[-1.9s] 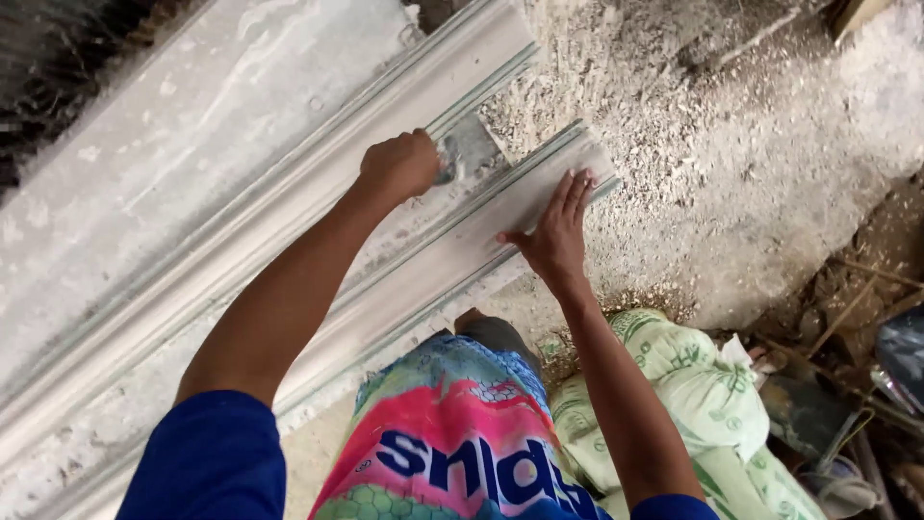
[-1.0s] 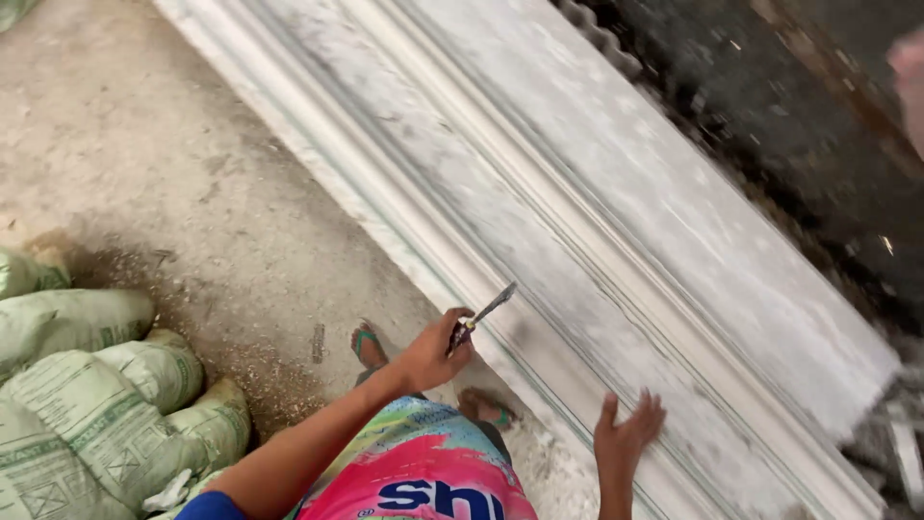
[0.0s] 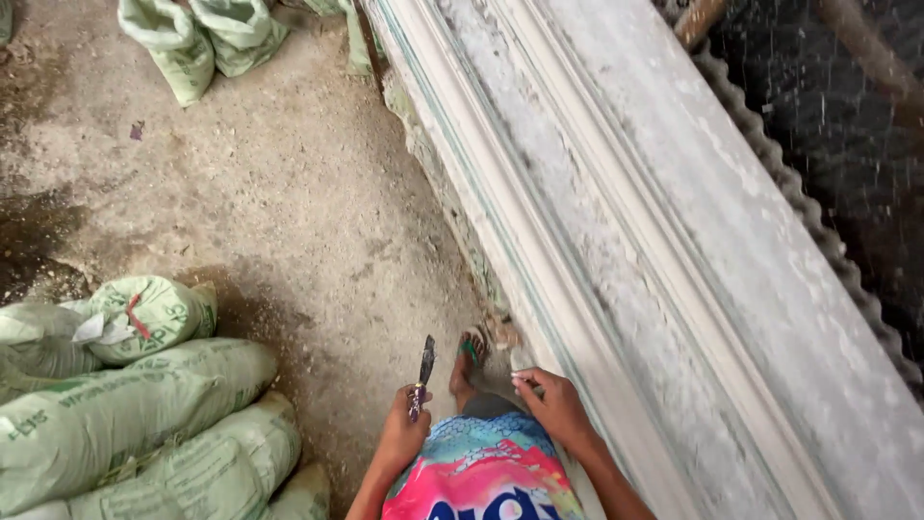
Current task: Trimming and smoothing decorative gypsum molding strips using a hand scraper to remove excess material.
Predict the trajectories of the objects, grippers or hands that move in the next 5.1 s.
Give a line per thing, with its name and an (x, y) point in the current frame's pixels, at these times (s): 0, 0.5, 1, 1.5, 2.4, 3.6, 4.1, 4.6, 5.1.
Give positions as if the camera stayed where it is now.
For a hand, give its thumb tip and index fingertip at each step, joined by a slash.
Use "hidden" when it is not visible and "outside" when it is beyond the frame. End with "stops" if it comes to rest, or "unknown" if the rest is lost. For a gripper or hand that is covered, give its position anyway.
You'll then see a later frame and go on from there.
metal scraper with purple handle: (423, 378) (449, 165) (497, 39) (507, 52) (497, 9) (489, 14) (470, 63) (468, 3) (496, 14)
left hand: (423, 413)/(422, 391) (445, 191)/(441, 168) (498, 69)/(494, 46) (509, 91)/(506, 58) (500, 41)/(495, 16) (493, 47)/(485, 24) (452, 57)/(457, 87) (453, 6)/(467, 2) (477, 8)/(486, 17)
right hand: (516, 384)/(513, 377) (576, 164)/(575, 158) (563, 103)/(578, 83) (564, 111)/(579, 88) (565, 113)/(579, 90) (567, 112)/(580, 88) (565, 115)/(580, 93) (562, 113)/(583, 89) (504, 182)/(558, 230)

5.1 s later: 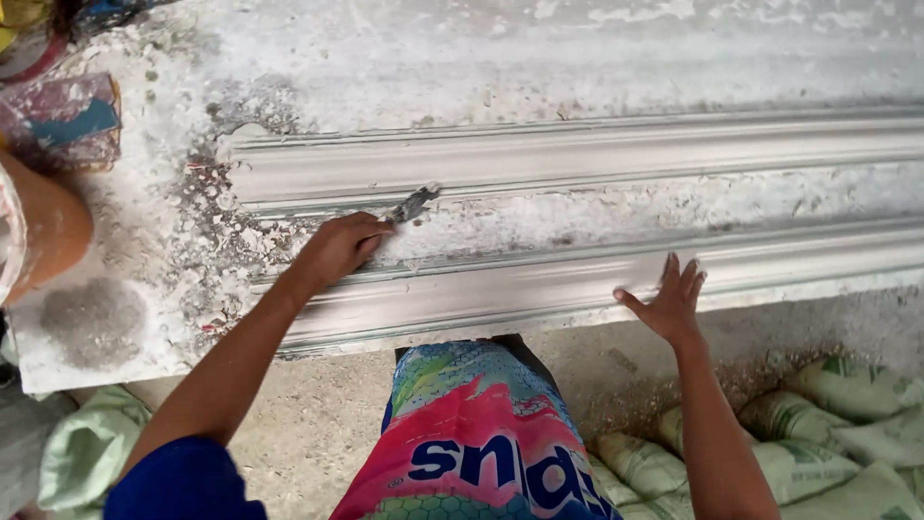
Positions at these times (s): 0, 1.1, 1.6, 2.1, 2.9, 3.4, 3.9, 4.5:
metal scraper with purple handle: (396, 217) (481, 209) (477, 207) (649, 189) (731, 183) (694, 188) (882, 175) (888, 175)
left hand: (381, 239)/(394, 231) (463, 232)/(477, 222) (458, 231)/(472, 220) (629, 209)/(639, 201) (714, 202)/(721, 192) (678, 208)/(689, 199) (859, 196)/(874, 184) (862, 198)/(884, 182)
right hand: (614, 292)/(676, 254) (616, 293)/(683, 255) (618, 290)/(684, 253) (625, 290)/(687, 249) (759, 277)/(802, 238) (752, 277)/(798, 238) (858, 267)/(876, 239) outside

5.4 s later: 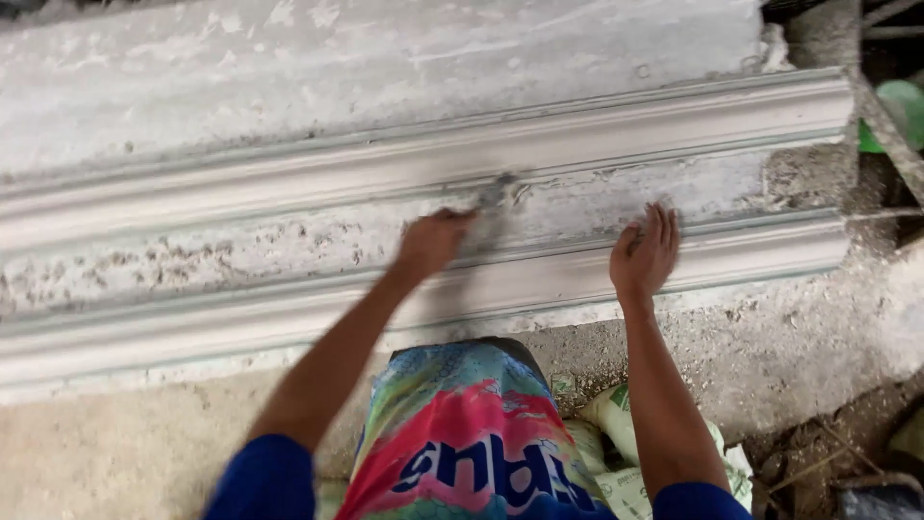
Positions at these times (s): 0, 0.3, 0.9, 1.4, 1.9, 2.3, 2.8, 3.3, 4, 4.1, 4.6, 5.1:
metal scraper with purple handle: (481, 204) (480, 210) (666, 179) (681, 178) (744, 169) (780, 173) (837, 119) (763, 36) (766, 23) (752, 31) outside (771, 13)
left hand: (462, 230)/(478, 211) (461, 233)/(477, 218) (647, 201)/(664, 188) (653, 201)/(681, 185) (720, 191)/(742, 176) (765, 204)/(781, 187) (852, 135)/(858, 96) (729, 53)/(752, 48) (763, 21)/(751, 25) (752, 26)/(734, 37) outside (774, 26)/(764, 29)
right hand: (637, 223)/(648, 204) (637, 226)/(648, 208) (710, 228)/(733, 198) (830, 194)/(859, 172) (826, 190)/(850, 169) (823, 191)/(844, 172) (828, 194)/(850, 171) (832, 196)/(846, 174) stops

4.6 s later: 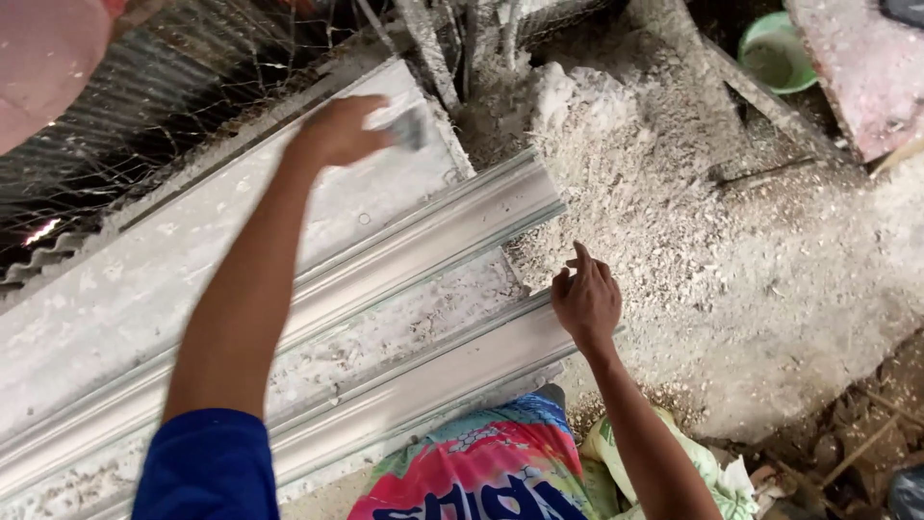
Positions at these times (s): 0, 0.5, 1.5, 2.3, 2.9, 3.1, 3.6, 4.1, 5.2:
metal scraper with purple handle: (390, 131) (436, 132) outside outside outside outside outside outside outside
left hand: (392, 137)/(387, 104) (443, 141)/(440, 145) outside outside outside outside outside outside outside
right hand: (564, 273)/(575, 245) (566, 273)/(576, 245) (483, 286)/(482, 279) outside outside outside outside outside outside

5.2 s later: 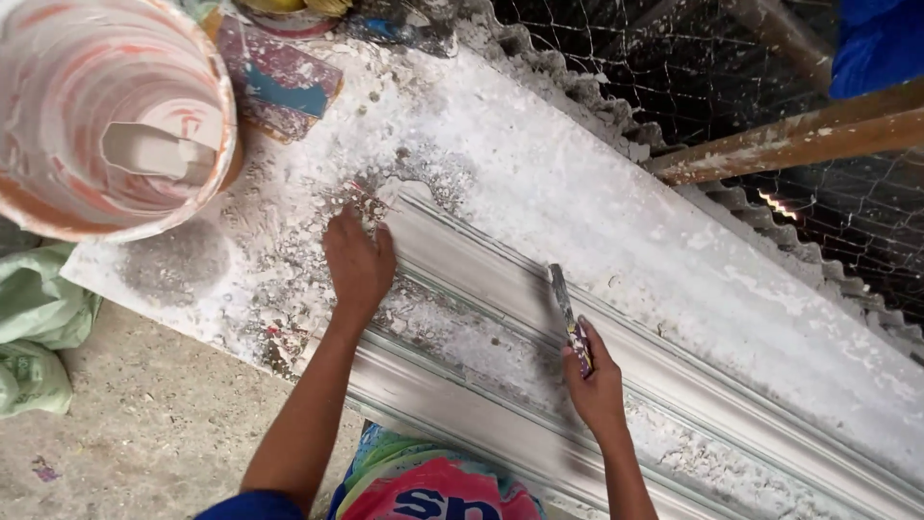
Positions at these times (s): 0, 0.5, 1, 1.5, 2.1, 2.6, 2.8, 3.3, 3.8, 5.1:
metal scraper with purple handle: (569, 321) (575, 290) (518, 272) (523, 261) (484, 255) (458, 228) (440, 228) (568, 285) (632, 325) (746, 382)
left hand: (381, 226)/(349, 204) (378, 229)/(372, 249) (477, 284)/(481, 253) (500, 276)/(502, 276) (489, 270)/(474, 244) (451, 240)/(452, 230) (435, 241)/(442, 229) (569, 305)/(563, 290) (619, 324)/(611, 316) (751, 403)/(740, 385)
right hand: (568, 349)/(580, 319) (581, 320)/(589, 291) (531, 293)/(527, 268) (543, 278)/(529, 261) (488, 279)/(494, 255) (632, 394)/(665, 383) (641, 419)/(681, 413) (650, 424)/(681, 414) (652, 421)/(681, 411) outside/(821, 511)

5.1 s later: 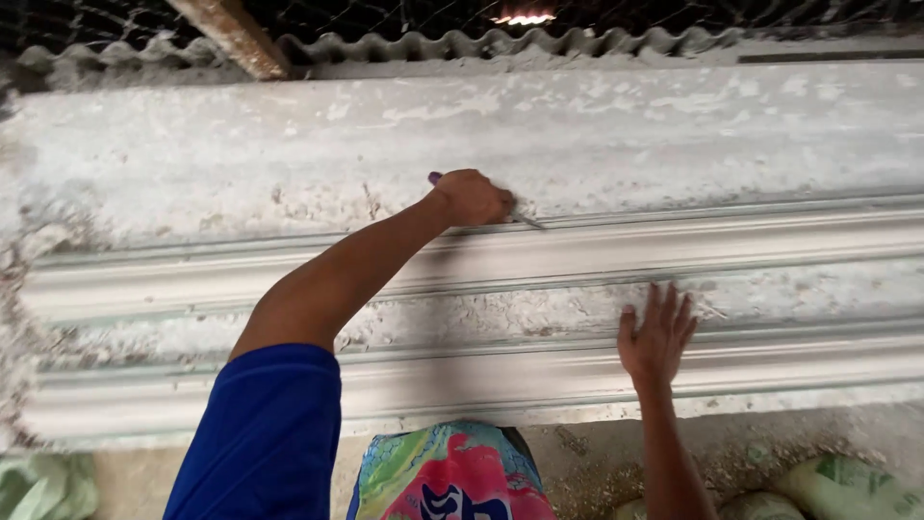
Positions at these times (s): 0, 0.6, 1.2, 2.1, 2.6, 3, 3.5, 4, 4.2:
metal scraper with purple handle: (494, 204) (444, 211) (748, 189) (727, 196) outside outside outside outside (817, 389)
left hand: (504, 221)/(500, 210) (457, 228)/(457, 215) (745, 194)/(738, 202) (732, 208)/(724, 202) outside outside outside outside (826, 386)/(827, 385)
right hand: (627, 309)/(653, 283) (627, 306)/(648, 281) (698, 344)/(720, 311) outside outside outside outside outside outside

